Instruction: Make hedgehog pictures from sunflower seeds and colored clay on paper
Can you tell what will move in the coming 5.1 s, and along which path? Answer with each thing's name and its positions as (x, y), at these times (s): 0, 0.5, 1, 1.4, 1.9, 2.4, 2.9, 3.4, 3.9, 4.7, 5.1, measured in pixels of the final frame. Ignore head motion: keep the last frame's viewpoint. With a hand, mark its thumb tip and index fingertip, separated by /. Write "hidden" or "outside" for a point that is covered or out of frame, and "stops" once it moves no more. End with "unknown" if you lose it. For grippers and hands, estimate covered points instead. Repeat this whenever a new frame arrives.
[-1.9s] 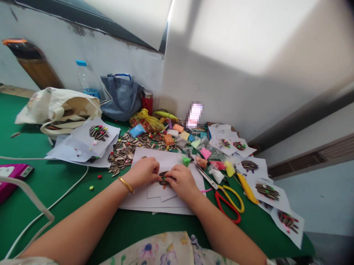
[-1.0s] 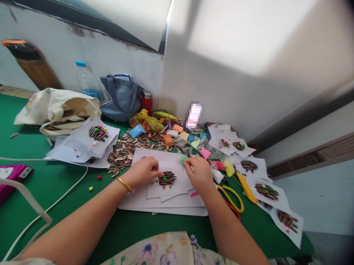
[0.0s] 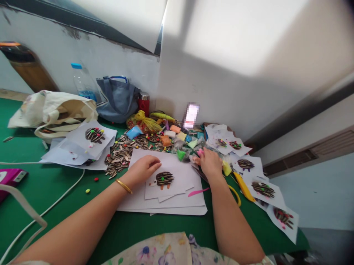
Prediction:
bag of pink clay: (200, 153) (202, 149) (177, 169) (175, 171) (176, 173) (174, 177) (177, 175) stops
left hand: (161, 164)/(161, 164) (160, 160)/(160, 159) (166, 167)/(169, 166) (166, 167)/(166, 168) (168, 172)/(174, 170) (171, 178)/(174, 177) (170, 175)/(172, 174) (169, 172)/(169, 174) (168, 171)/(170, 171) (168, 173)/(172, 172) (168, 176)/(175, 173)
right hand: (202, 154)/(203, 149) (200, 152)/(200, 149) (174, 171)/(176, 157) (171, 174)/(173, 159) (173, 176)/(172, 158) (171, 182)/(168, 161) (172, 178)/(172, 165) (172, 177)/(172, 165) (171, 176)/(168, 167) (170, 177)/(169, 167) (168, 177)/(168, 169)

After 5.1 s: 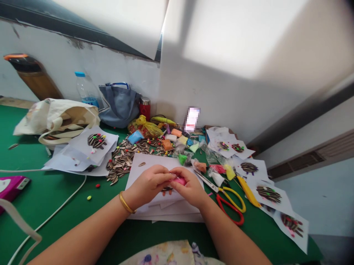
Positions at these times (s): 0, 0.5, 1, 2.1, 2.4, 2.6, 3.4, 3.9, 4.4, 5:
bag of pink clay: (179, 180) (177, 186) (182, 181) (178, 177) (179, 177) (179, 177) (179, 177) (178, 177) (179, 177) (184, 173)
small piece of pink clay: hidden hidden hidden (169, 169) (166, 165) (162, 161) (170, 172) hidden hidden (164, 168)
left hand: (171, 182)/(178, 178) (172, 186)/(176, 181) (171, 180)/(174, 179) (168, 171)/(170, 167) (164, 165)/(165, 162) (159, 161)/(159, 158) (169, 173)/(171, 170) (170, 177)/(176, 171) (168, 174)/(171, 171) (166, 166)/(165, 164)
right hand: (171, 183)/(170, 175) (173, 185)/(171, 176) (174, 181)/(174, 175) (174, 180)/(174, 172) (171, 181)/(173, 171) (172, 179)/(174, 170) (173, 180)/(174, 172) (173, 181)/(173, 169) (173, 180)/(173, 167) (184, 170)/(182, 167)

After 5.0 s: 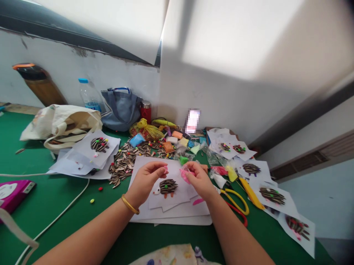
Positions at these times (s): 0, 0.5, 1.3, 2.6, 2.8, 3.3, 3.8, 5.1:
bag of pink clay: (186, 175) (189, 177) (197, 177) stops
small piece of pink clay: (166, 170) (166, 174) (173, 178) (173, 178) (173, 178) (174, 179) (175, 180) hidden
small piece of pink clay: hidden hidden hidden hidden hidden hidden (171, 178) (153, 162)
left hand: (167, 168)/(166, 166) (168, 169)/(166, 176) (176, 179)/(173, 187) (176, 180)/(175, 186) (176, 179)/(175, 186) (176, 180)/(175, 182) (174, 176)/(172, 180) (154, 162)/(155, 163)
right hand: (185, 172)/(184, 169) (184, 174)/(180, 168) (174, 182)/(172, 182) (175, 181)/(173, 182) (175, 180)/(172, 181) (176, 181)/(175, 183) (175, 180)/(175, 180) (155, 203)/(150, 188)

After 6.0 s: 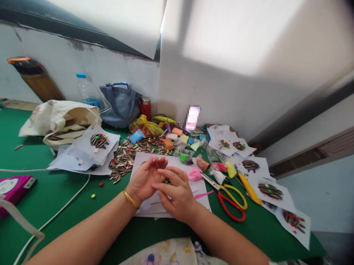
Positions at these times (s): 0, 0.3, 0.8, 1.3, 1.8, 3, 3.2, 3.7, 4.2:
small piece of pink clay: (154, 159) (157, 161) (154, 158) (154, 160) (154, 160) (171, 173) (160, 183) hidden hidden
left hand: (157, 159)/(157, 160) (159, 160)/(159, 164) (154, 157)/(155, 161) (155, 159)/(155, 162) (155, 159)/(156, 163) (170, 167)/(172, 165) (155, 157)/(167, 161) (141, 156)/(157, 154) (141, 156)/(157, 155)
right hand: (158, 194)/(152, 186) (158, 192)/(153, 192) (179, 172)/(178, 172) (177, 177)/(176, 177) (175, 178)/(174, 178) (173, 176)/(170, 173) (164, 185)/(160, 182) (152, 202)/(150, 184) (154, 199)/(148, 186)

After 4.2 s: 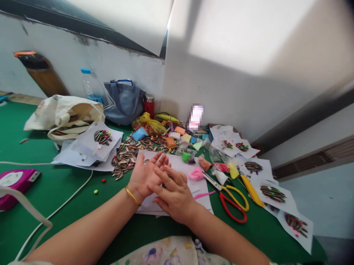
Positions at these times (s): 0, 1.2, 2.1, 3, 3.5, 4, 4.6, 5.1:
bag of pink clay: (196, 174) (196, 174) (196, 174) (196, 174) (188, 170) (183, 172) (182, 173) (209, 155)
left hand: (144, 153)/(160, 153) (167, 166)/(167, 164) (166, 174)/(169, 177) (164, 172)/(166, 174) (172, 172)/(177, 167) (176, 174)/(179, 170) (176, 174)/(179, 170) (171, 169)/(174, 166)
right hand: (156, 197)/(150, 184) (176, 171)/(174, 172) (171, 173)/(170, 174) (201, 173)/(192, 163) (186, 174)/(186, 164) (179, 174)/(180, 167) (177, 175)/(177, 168) (210, 153)/(211, 151)

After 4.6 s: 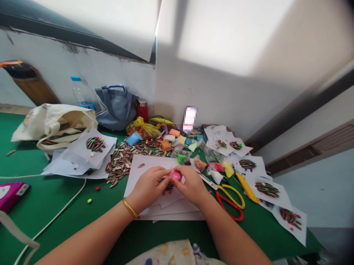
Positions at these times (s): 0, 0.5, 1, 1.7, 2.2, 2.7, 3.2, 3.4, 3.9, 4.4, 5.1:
bag of pink clay: (175, 176) (204, 156) (200, 157) (201, 157) stops
bag of pale green clay: (192, 146) (192, 146) (192, 146) (191, 139) (174, 171) (176, 175) (173, 176) (172, 178) (173, 179) (173, 178) (176, 174)
left hand: (171, 177)/(174, 173) (166, 173)/(169, 169) (164, 171)/(167, 168) (162, 169)/(165, 166) (167, 172)/(166, 168) (168, 174)/(166, 173) (167, 176)/(173, 172) (169, 177)/(173, 175) (169, 178)/(173, 178) (168, 177)/(172, 176) (166, 172)/(167, 173)
right hand: (172, 178)/(173, 171) (204, 154)/(206, 151) (197, 161)/(199, 159) (190, 147)/(193, 146) (175, 177)/(174, 165) (175, 178)/(173, 171) (175, 178)/(171, 173) (175, 179)/(169, 178) (174, 179)/(171, 185) (176, 179)/(171, 178) (178, 176)/(174, 172)

